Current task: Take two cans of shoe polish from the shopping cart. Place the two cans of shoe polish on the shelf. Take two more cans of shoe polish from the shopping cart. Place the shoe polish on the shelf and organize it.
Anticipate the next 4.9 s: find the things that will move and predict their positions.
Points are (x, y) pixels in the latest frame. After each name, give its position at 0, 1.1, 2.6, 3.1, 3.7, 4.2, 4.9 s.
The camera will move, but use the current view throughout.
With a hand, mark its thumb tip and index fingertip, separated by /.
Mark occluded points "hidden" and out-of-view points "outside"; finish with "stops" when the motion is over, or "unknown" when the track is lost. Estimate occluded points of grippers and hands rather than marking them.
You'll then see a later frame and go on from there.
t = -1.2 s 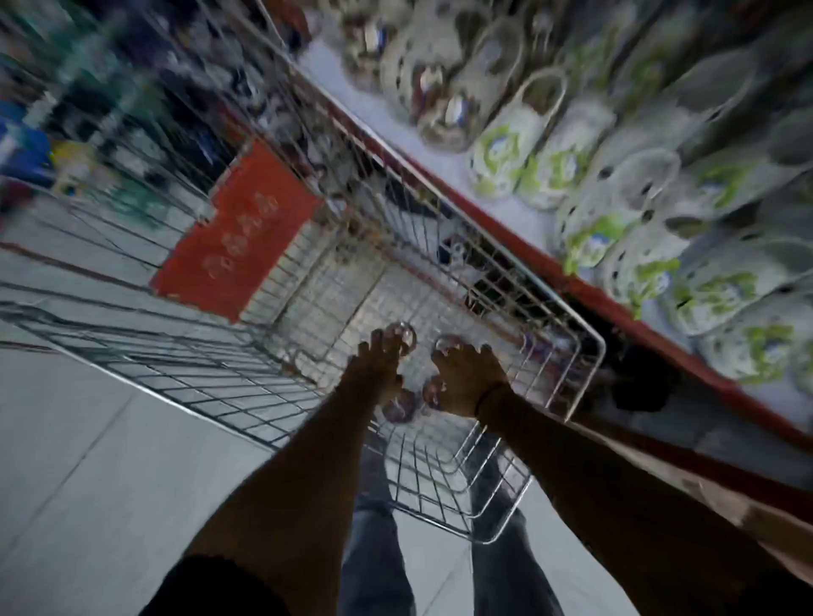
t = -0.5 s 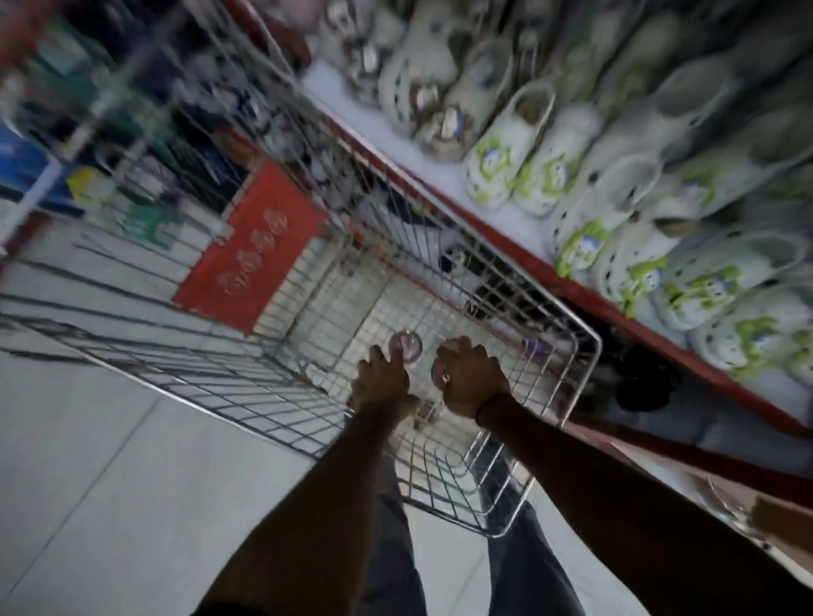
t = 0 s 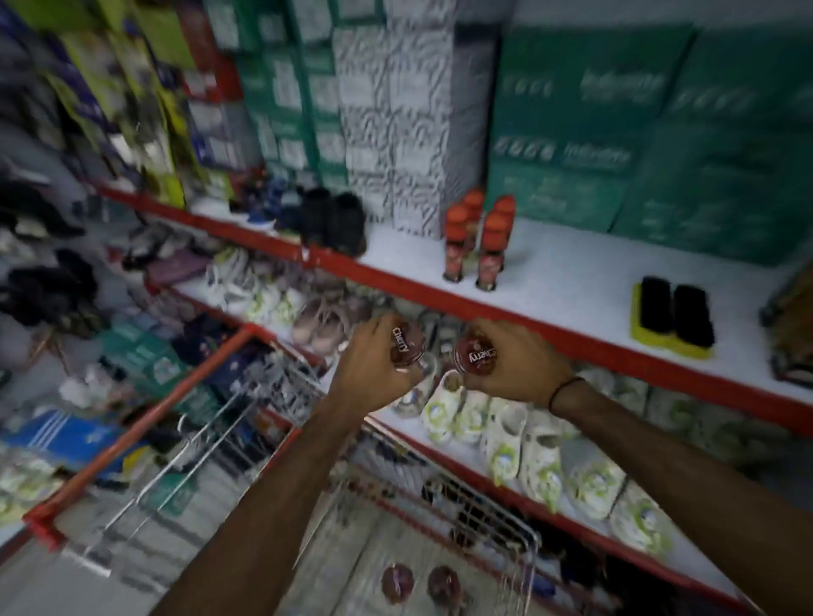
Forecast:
round dark red shoe polish tin: (405, 344) (570, 270) hidden hidden (560, 273) stops
round dark red shoe polish tin: (476, 354) (602, 281) hidden hidden (603, 283) stops
round dark red shoe polish tin: (398, 582) (398, 582) (398, 582) (395, 578) (348, 426) (544, 300) (558, 300)
round dark red shoe polish tin: (443, 586) (443, 586) (443, 586) (447, 575) (401, 423) (585, 306) (595, 310)
left hand: (419, 369)/(403, 326) (573, 286)/(569, 273) (399, 516)/(397, 497) (393, 604)/(404, 569) (341, 446)/(358, 411) (530, 324)/(543, 300) (554, 296)/(562, 267)
right hand: (462, 378)/(469, 337) (590, 292)/(611, 288) (430, 530)/(427, 501) (449, 600)/(438, 580) (403, 430)/(398, 399) (564, 313)/(579, 294) (588, 309)/(594, 302)

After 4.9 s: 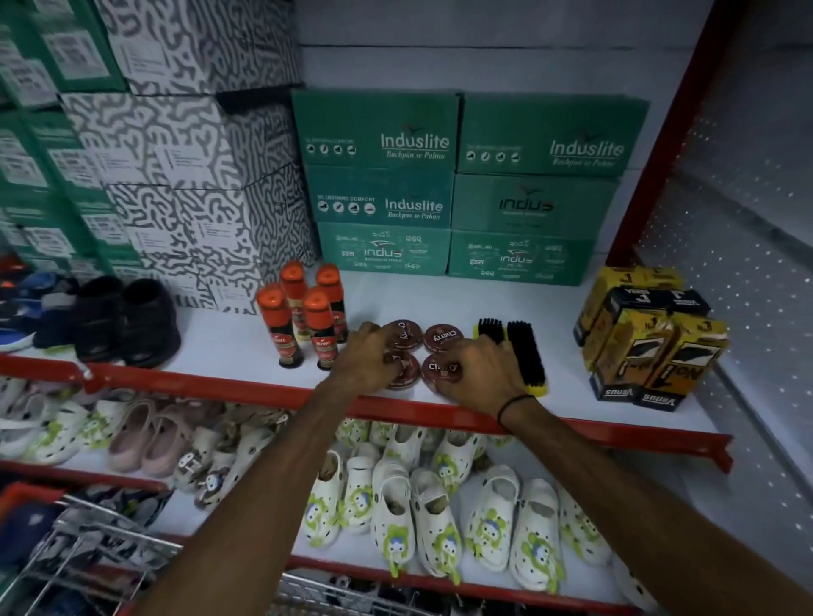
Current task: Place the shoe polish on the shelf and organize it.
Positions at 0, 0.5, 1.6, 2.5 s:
left hand: (396, 367)/(399, 332) (401, 362)/(398, 334) (403, 356)/(401, 330) (492, 394)/(503, 341)
right hand: (429, 378)/(435, 365) (438, 365)/(438, 342) (443, 360)/(443, 337) (524, 395)/(521, 343)

